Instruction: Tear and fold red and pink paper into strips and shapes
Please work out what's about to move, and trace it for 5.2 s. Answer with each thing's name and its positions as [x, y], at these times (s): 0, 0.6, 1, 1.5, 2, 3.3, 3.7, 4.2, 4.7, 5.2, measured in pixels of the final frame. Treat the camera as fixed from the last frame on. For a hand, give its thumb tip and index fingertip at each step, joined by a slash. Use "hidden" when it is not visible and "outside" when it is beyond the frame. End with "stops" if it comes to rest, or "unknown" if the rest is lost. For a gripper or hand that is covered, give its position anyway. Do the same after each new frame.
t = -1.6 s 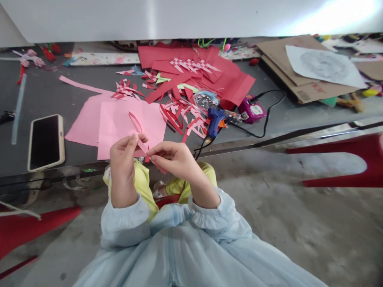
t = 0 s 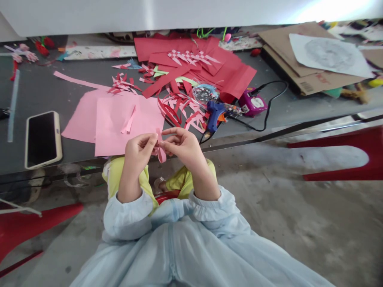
pink paper strip: [161, 148] [161, 155] [165, 147] [167, 146] [169, 144] [174, 140] [174, 138] [175, 138] [172, 130] [132, 123]
left hand: [161, 133]/[161, 141] [165, 143]/[164, 149] [172, 151]/[166, 152] [171, 150]/[167, 158] [172, 152]/[170, 159] [172, 156]/[169, 157] [170, 153]/[165, 157] [170, 155]/[164, 158] [168, 150]/[159, 156] [133, 130]/[133, 137]
right hand: [155, 144]/[162, 135] [156, 141]/[162, 139] [164, 131]/[167, 136] [168, 128]/[170, 136] [172, 125]/[172, 134] [181, 121]/[181, 129] [184, 119]/[182, 127] [186, 120]/[183, 126] [187, 118]/[184, 125] [179, 126]/[179, 127]

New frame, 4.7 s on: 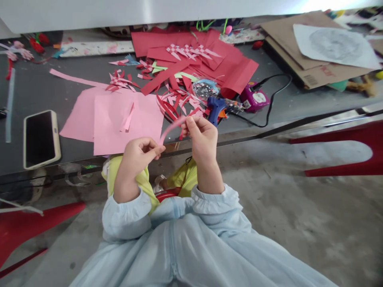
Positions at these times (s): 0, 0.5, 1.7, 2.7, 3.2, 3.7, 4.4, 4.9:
pink paper strip: [171, 128] [130, 121] [144, 128] [133, 123] stops
red paper strip: hidden hidden hidden [144, 131] [155, 140] [155, 139] [161, 146] [168, 135]
left hand: [167, 148]/[158, 154] [131, 128]/[131, 136] [146, 137]/[149, 138] [150, 130]/[150, 132] [158, 135]/[156, 140] [159, 133]/[158, 141] [169, 147]/[163, 154] [167, 148]/[158, 140]
right hand: [186, 115]/[183, 122] [178, 123]/[178, 124] [198, 90]/[196, 87] [156, 163]/[154, 164] [155, 144]/[158, 150] [151, 139]/[154, 146] [158, 130]/[160, 132] [170, 118]/[170, 122]

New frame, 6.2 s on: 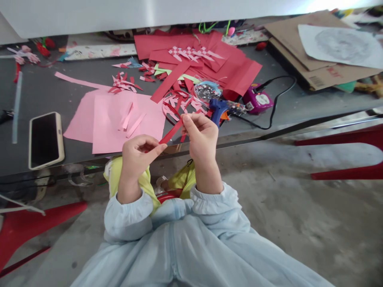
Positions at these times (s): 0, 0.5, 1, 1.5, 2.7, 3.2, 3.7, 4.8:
red paper strip: [172, 132] [172, 131] [173, 130] [174, 131] [170, 133] [170, 134] [170, 134] [132, 120]
left hand: [167, 145]/[160, 149] [165, 142]/[158, 146] [166, 144]/[153, 135] [168, 146]/[156, 136] [160, 146]/[157, 137] [161, 147]/[158, 139] [162, 149]/[159, 140] [130, 136]/[135, 127]

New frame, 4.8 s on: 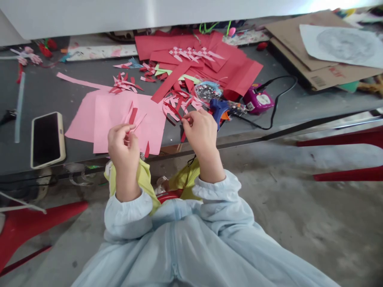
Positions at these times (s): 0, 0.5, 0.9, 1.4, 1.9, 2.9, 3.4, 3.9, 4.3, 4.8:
thin red paper strip: hidden hidden [186, 110] [147, 129] [163, 136] [135, 128] [135, 128] [135, 128] hidden hidden
long red paper strip: hidden hidden hidden hidden hidden hidden hidden hidden [171, 111] [133, 132]
left hand: [130, 136]/[136, 126] [129, 137]/[138, 130] [131, 138]/[140, 131] [157, 141]/[159, 127] [158, 141]/[162, 139] [128, 133]/[123, 127] [127, 134]/[126, 126] [129, 135]/[134, 130] [141, 135]/[145, 131] [139, 130]/[142, 137]
right hand: [185, 120]/[182, 120] [188, 114]/[186, 115] [192, 118]/[192, 114] [163, 139]/[159, 132] [167, 135]/[169, 131] [206, 116]/[204, 116] [197, 121]/[192, 122] [185, 117]/[180, 117] [178, 125]/[171, 121] [159, 147]/[150, 145]

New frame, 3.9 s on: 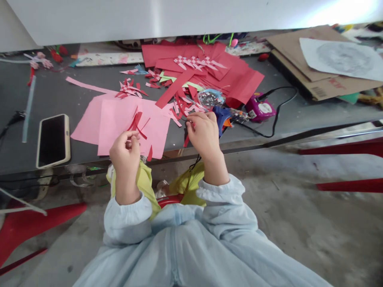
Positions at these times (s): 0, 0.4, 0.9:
long red paper strip: hidden [175, 116] [138, 136]
left hand: [134, 138]/[138, 134] [145, 138]/[149, 135] [144, 134]/[146, 140]
right hand: [189, 122]/[183, 122] [182, 130]/[175, 126] [162, 151]/[154, 149]

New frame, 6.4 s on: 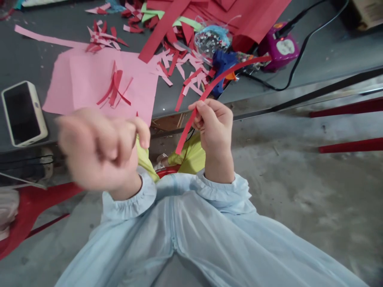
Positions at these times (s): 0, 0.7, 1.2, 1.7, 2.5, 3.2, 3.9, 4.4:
long red paper strip: [211, 86] [197, 88] [191, 101] [168, 121] [169, 115] [173, 119] [172, 132] [173, 131]
left hand: [85, 110]/[113, 151] [173, 132]/[182, 130] [175, 132]/[173, 133] [169, 117]/[169, 116] [169, 116]/[169, 117] [181, 122]/[175, 113] [179, 120]/[178, 123] [180, 122]/[178, 126]
right hand: [197, 98]/[190, 112] [184, 101]/[178, 112] [183, 103]/[182, 112] [166, 125]/[165, 133] [179, 102]/[171, 110] [174, 105]/[178, 110] [172, 115]/[175, 114] [174, 109]/[180, 112]

